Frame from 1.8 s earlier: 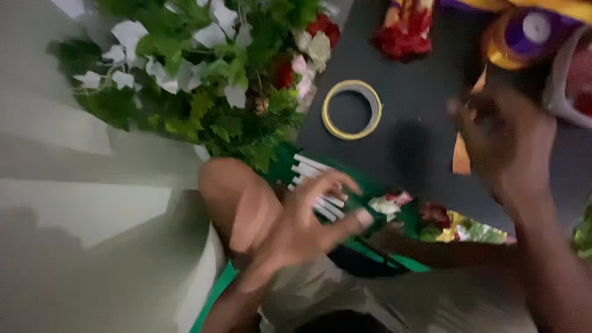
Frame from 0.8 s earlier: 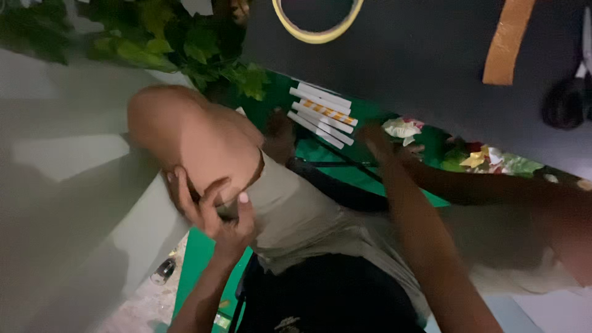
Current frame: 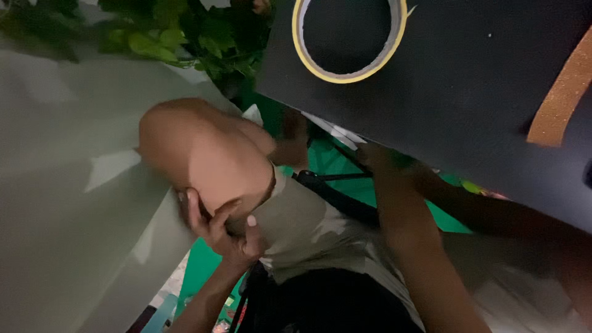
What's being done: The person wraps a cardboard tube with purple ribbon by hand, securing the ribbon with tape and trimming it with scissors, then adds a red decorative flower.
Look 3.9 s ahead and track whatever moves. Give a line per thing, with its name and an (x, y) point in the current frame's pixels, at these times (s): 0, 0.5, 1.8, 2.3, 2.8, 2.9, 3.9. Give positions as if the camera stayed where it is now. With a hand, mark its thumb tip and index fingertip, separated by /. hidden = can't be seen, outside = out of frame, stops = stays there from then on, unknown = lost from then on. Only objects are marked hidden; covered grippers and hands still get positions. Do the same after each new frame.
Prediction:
yellow tape roll: (349, 30) (349, 30) (349, 30) (349, 30) (349, 30) (349, 30) (363, 64)
white cardboard tube: hidden hidden (323, 118) (383, 187) (304, 84) (287, 81) outside
left hand: (251, 218)/(237, 207) (257, 214)/(243, 202) (319, 232)/(283, 219) (395, 232)/(405, 226) outside outside (393, 126)/(387, 10)
right hand: (346, 156)/(357, 151) (343, 151)/(349, 150) (374, 145)/(367, 140) (387, 200)/(369, 197) (501, 177)/(497, 171) (474, 153)/(484, 134) outside

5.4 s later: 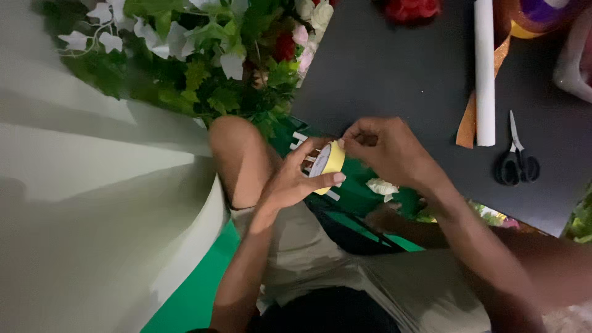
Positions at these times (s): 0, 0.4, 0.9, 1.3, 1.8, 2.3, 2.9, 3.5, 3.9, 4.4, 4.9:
yellow tape roll: (327, 167) (325, 163) (325, 162) (326, 162) (324, 174) (321, 186) (310, 211) (316, 203) (321, 192) (322, 182) (321, 186)
black-handled scissors: (516, 152) (516, 152) (516, 152) (516, 152) (516, 152) (516, 152) (516, 152) (516, 152) (516, 152) (526, 176) (392, 190)
left hand: (345, 179)/(338, 138) (343, 173)/(337, 141) (340, 168)/(334, 142) (342, 171)/(335, 140) (338, 170)/(333, 140) (337, 194)/(330, 157) (329, 196)/(316, 186) (334, 183)/(336, 168) (335, 153)/(341, 155) (333, 148)/(342, 157) (333, 152)/(342, 164)
right hand: (341, 140)/(340, 142) (339, 139)/(342, 137) (337, 138)/(345, 138) (342, 134)/(357, 133) (348, 137)/(361, 135) (347, 137)/(359, 132) (344, 140)/(358, 134) (375, 147)/(388, 147) (509, 180)/(529, 170) (518, 203)/(532, 217) (389, 199)/(409, 217)

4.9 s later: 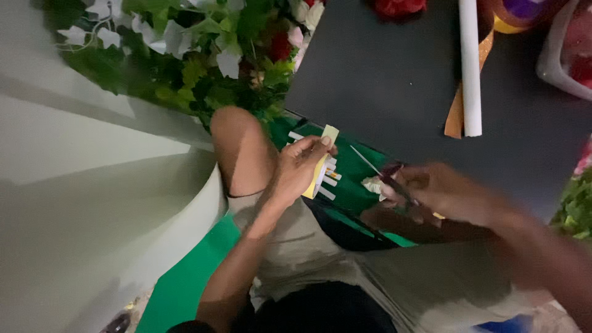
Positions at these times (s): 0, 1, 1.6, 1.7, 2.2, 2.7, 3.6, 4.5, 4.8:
yellow tape roll: (314, 175) (316, 177) (317, 176) (317, 176) (307, 186) (330, 179) stops
black-handled scissors: (384, 177) (364, 155) (360, 152) (360, 152) (359, 165) (362, 113) (357, 116) (385, 160) (375, 157)
left hand: (327, 142)/(336, 155) (330, 143)/(337, 149) (329, 141)/(338, 147) (329, 142)/(337, 147) (321, 150)/(327, 157) (344, 145)/(350, 150) (346, 144)/(352, 144) (343, 148)/(350, 151) (344, 147)/(352, 155)
right hand: (382, 187)/(402, 205) (375, 150)/(396, 174) (379, 160)/(394, 177) (378, 157)/(394, 178) (378, 165)/(400, 182) (366, 131)/(376, 117) (369, 129)/(374, 118) (371, 175)/(422, 195) (368, 166)/(412, 185)

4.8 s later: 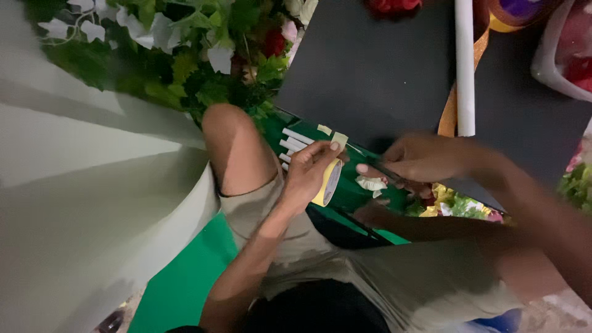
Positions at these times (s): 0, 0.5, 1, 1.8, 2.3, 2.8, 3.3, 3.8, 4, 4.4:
yellow tape roll: (327, 182) (326, 181) (326, 180) (340, 185) (341, 184) (337, 193) stops
black-handled scissors: (368, 158) (366, 157) (368, 156) (372, 127) (362, 124) (363, 123) (375, 133) (393, 173) (387, 167) (383, 163)
left hand: (338, 146)/(346, 154) (337, 145)/(345, 150) (339, 144)/(344, 144) (359, 152)/(362, 150) (358, 150)/(362, 150) (357, 160)/(359, 149) (352, 153)/(359, 155) (352, 159)/(361, 160) stops
right hand: (361, 166)/(406, 186) (381, 163)/(403, 182) (378, 162)/(403, 184) (381, 142)/(389, 140) (368, 135)/(381, 136) (373, 132)/(383, 131) (385, 148)/(395, 142) (386, 186)/(422, 205) (384, 182)/(426, 199) (377, 178)/(424, 194)

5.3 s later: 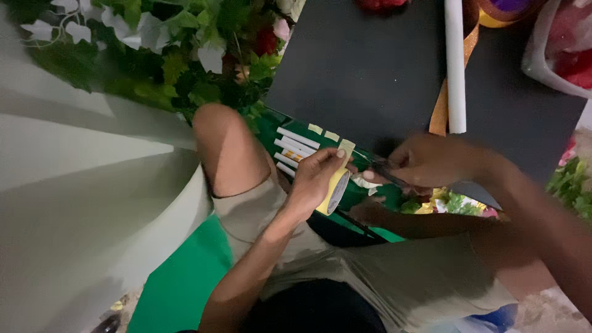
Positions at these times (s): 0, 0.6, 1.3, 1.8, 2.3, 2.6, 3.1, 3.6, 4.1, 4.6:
yellow tape roll: (332, 191) (325, 198) (349, 193) (348, 192) (342, 199) (345, 194) stops
black-handled scissors: (371, 161) (376, 171) (372, 132) (369, 128) (373, 129) (377, 131) (403, 182) (395, 174) (389, 171) (390, 168)
left hand: (343, 155)/(352, 161) (337, 165)/(345, 169) (365, 155)/(371, 160) (363, 157)/(371, 160) (362, 162)/(364, 165) (361, 159)/(364, 165) (360, 165)/(368, 169) (359, 164)/(368, 167) (359, 162)/(367, 172) (358, 165)/(367, 162)
right hand: (369, 176)/(413, 192) (400, 178)/(425, 183) (379, 148)/(388, 139) (380, 140)/(387, 135) (387, 137)/(392, 139) (390, 139)/(397, 145) (395, 199)/(437, 207) (385, 185)/(437, 201) (386, 183)/(425, 199) (394, 178)/(434, 189)

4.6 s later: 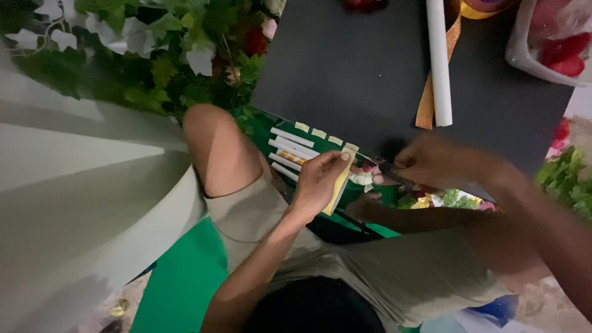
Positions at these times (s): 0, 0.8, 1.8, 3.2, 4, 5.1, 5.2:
yellow tape roll: (336, 191) (352, 195) (351, 194) (352, 196) (351, 196) (359, 203) (364, 201)
black-handled scissors: (378, 164) (387, 137) (374, 130) (401, 174) (392, 172) (405, 167) (414, 150)
left hand: (347, 161)/(356, 159) (366, 161)/(369, 165) (368, 159)/(371, 166) (364, 167)/(371, 174) (363, 166)/(372, 165) (373, 176)/(381, 179) (379, 175)/(387, 175)
right hand: (384, 173)/(423, 183) (394, 155)/(401, 147) (386, 144)/(392, 149) (395, 185)/(443, 196) (392, 183)/(439, 194) (411, 190)/(449, 194) (419, 165)/(448, 180)

